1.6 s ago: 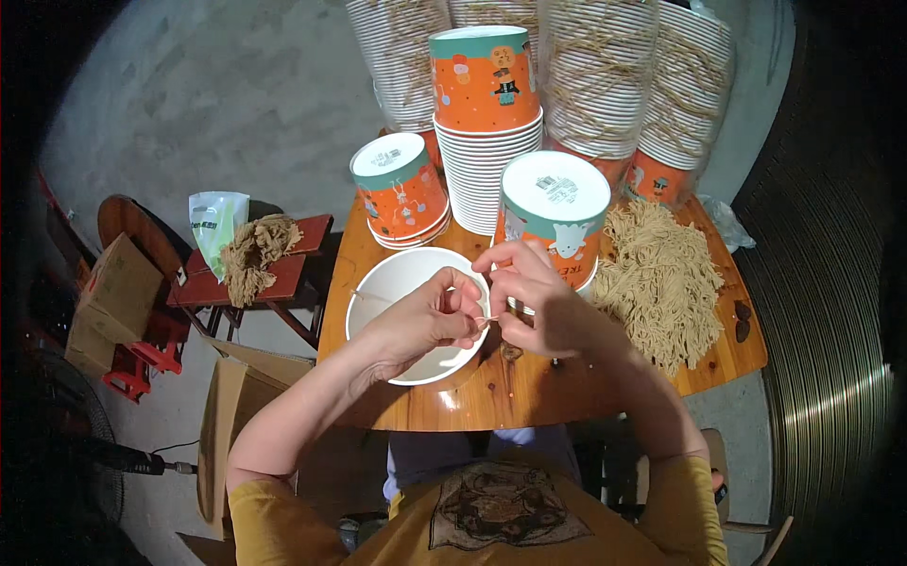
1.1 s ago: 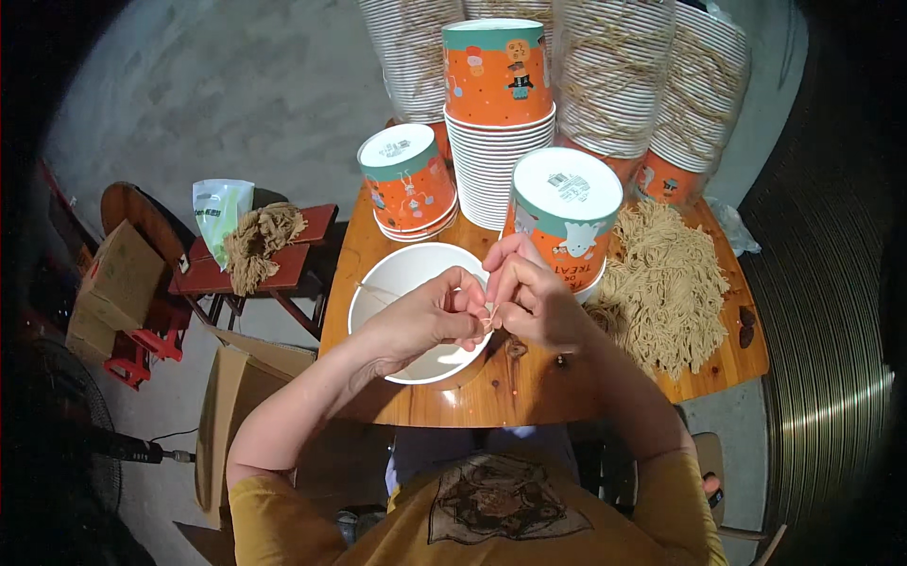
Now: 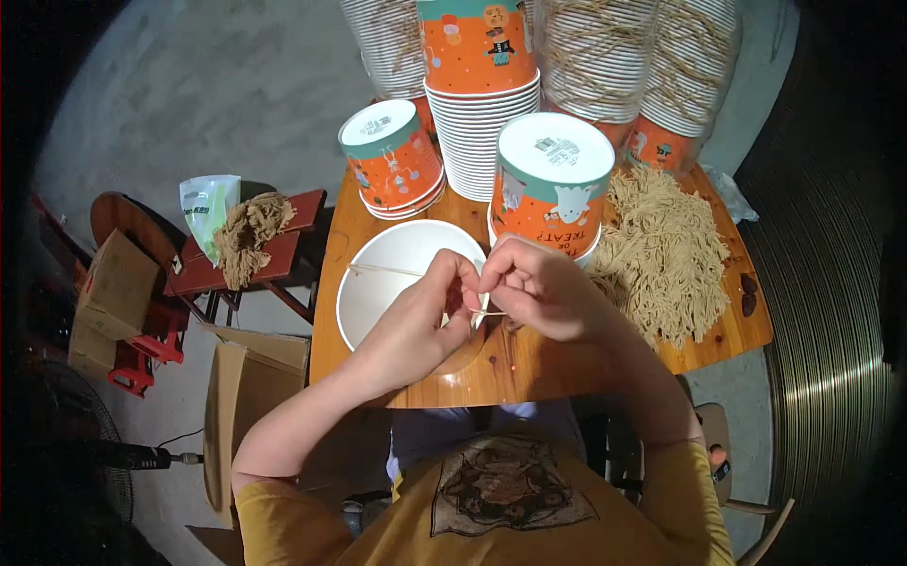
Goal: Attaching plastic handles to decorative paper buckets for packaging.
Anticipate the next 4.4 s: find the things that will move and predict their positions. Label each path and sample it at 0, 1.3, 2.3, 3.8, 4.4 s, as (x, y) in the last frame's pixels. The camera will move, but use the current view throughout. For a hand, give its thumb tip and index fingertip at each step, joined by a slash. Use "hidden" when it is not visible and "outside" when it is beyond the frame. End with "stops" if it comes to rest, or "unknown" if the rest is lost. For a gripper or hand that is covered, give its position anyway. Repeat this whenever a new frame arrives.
tan twine handle: (422, 277) (404, 274) (456, 289) (454, 290) (458, 280)
left hand: (468, 317)/(467, 291) (464, 316)/(462, 291) (452, 300)/(450, 284) (472, 292)/(459, 270) (474, 298)/(466, 273)

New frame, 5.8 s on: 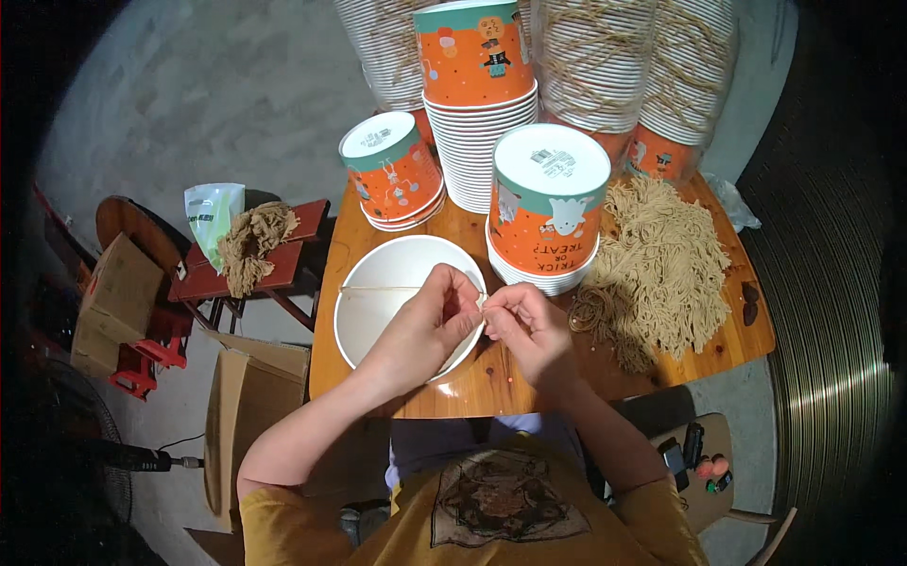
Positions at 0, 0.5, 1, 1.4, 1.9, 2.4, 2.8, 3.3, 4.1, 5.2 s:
paper bucket with white interior: (411, 307) (410, 308) (412, 307) (412, 306) (413, 307) (417, 306) (419, 307) (434, 275) (434, 273) (439, 269)
tan twine handle: (419, 289) (413, 289) (422, 287) (429, 288) (429, 287) (433, 286) (438, 286) (459, 260) (458, 259) (478, 256)
left hand: (478, 316)/(468, 301) (464, 319)/(465, 306) (463, 309)/(461, 306) (475, 319)/(468, 315) (477, 319)/(469, 315) (479, 316)/(471, 312) (489, 338)/(465, 327) (465, 352)/(454, 332) (465, 331)/(455, 324) (474, 332)/(473, 313)
right hand: (493, 312)/(491, 308) (497, 310)/(492, 307) (503, 303)/(499, 300) (498, 305)/(497, 301) (509, 294)/(503, 292) (497, 320)/(488, 279) (502, 314)/(490, 287) (485, 311)/(481, 293) (488, 319)/(478, 303) (512, 273)/(489, 268)

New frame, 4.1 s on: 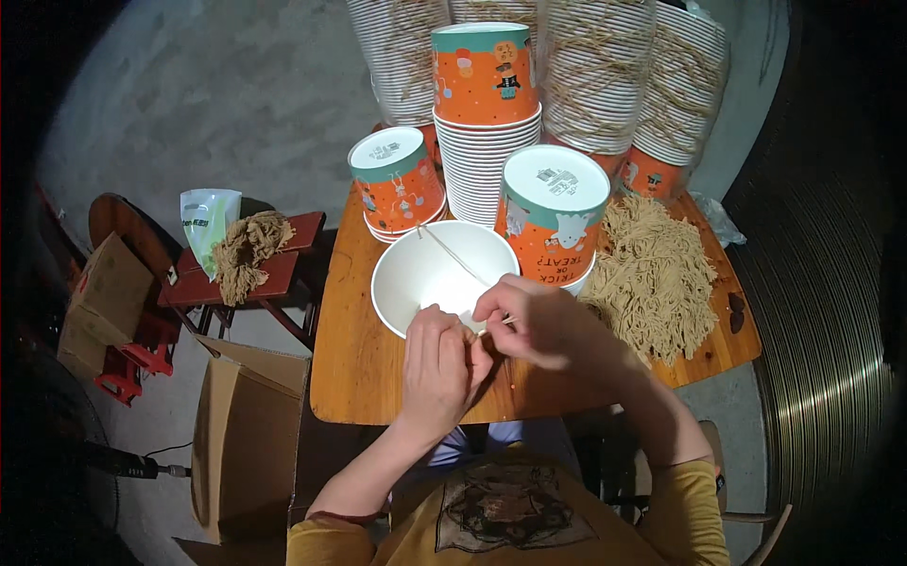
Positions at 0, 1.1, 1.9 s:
tan twine handle: (469, 269) (490, 265) (502, 256)
left hand: (473, 338)/(465, 330) (482, 339)/(482, 320) (484, 330)/(484, 322)
right hand: (497, 325)/(487, 311) (521, 282)/(500, 276) (515, 259)/(506, 250)

